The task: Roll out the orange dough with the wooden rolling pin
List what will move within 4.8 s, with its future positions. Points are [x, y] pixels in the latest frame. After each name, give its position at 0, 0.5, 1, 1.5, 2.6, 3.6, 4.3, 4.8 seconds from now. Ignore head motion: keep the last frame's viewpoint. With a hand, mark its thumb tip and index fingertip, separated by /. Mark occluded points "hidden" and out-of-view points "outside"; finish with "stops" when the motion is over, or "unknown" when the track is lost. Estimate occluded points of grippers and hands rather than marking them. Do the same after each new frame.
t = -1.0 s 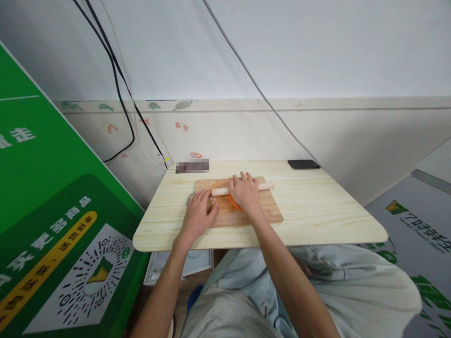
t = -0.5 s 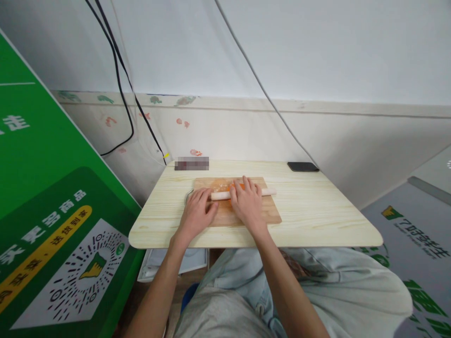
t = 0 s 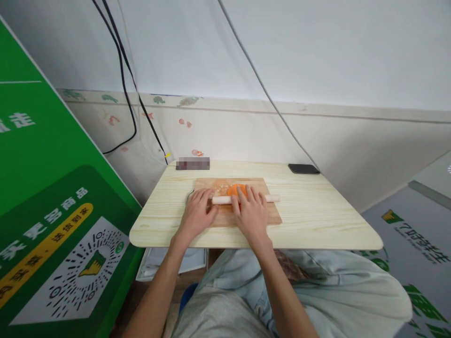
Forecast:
wooden rolling pin: [245, 199] [244, 188] [245, 194] [246, 200] [252, 188] [260, 186] [251, 193] [250, 198]
orange dough: [239, 194] [239, 194] [239, 194] [239, 194] [239, 194] [246, 201] [239, 199] [239, 199]
left hand: [214, 203]/[215, 190] [215, 201]/[214, 187] [215, 202]/[214, 186] [215, 203]/[214, 186] [215, 202]/[215, 188] [245, 212]/[239, 188] [213, 191]/[212, 176] [223, 196]/[225, 190]
right hand: [234, 194]/[237, 186] [233, 179]/[234, 182] [232, 186]/[234, 182] [233, 199]/[236, 188] [245, 190]/[239, 182] [251, 183]/[250, 172] [243, 194]/[235, 182] [237, 189]/[238, 187]

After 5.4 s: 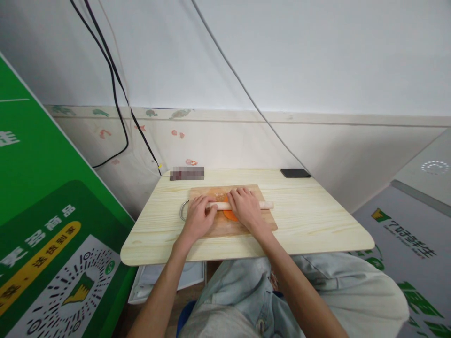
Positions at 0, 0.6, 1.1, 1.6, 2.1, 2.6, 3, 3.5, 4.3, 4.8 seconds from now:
right hand: [229, 194]/[231, 197] [227, 197]/[228, 188] [229, 203]/[231, 194] stops

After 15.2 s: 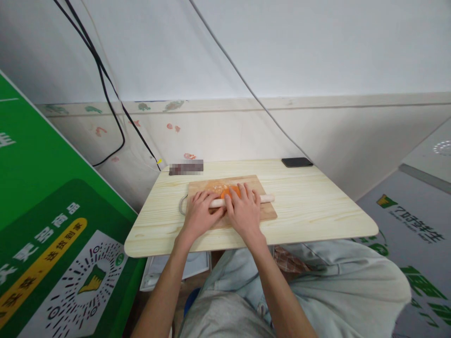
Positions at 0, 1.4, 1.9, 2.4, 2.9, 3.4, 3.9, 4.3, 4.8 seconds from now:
right hand: [228, 196]/[229, 189] [227, 187]/[229, 189] [228, 191]/[229, 191] [227, 185]/[229, 188] [228, 191]/[229, 188] [227, 186]/[229, 188] [228, 191]/[230, 190] [227, 187]/[229, 189] [229, 195]/[231, 189]

